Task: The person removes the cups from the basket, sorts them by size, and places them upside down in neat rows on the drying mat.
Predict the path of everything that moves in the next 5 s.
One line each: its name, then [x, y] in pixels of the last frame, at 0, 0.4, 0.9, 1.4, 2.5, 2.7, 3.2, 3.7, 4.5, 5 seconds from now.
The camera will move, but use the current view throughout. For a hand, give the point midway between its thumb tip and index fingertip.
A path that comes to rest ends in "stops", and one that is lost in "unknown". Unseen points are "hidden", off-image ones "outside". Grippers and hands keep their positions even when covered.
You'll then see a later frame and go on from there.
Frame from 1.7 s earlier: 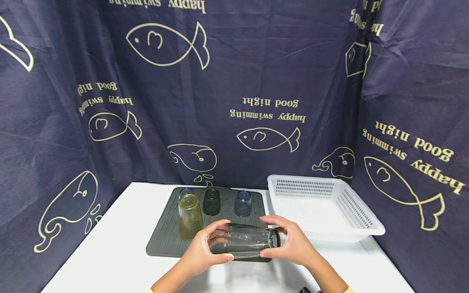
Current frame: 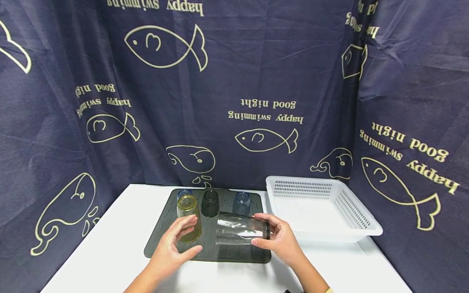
tall smoky gray glass: [243, 229] [241, 222] [238, 218] [234, 217] [233, 215] stops
left hand: [198, 232] [172, 224] [164, 229] [165, 236] [163, 238] stops
right hand: [254, 230] [252, 223] [249, 218] [246, 215] [239, 209] [239, 208] [237, 205] [234, 205] [229, 204] [229, 204]

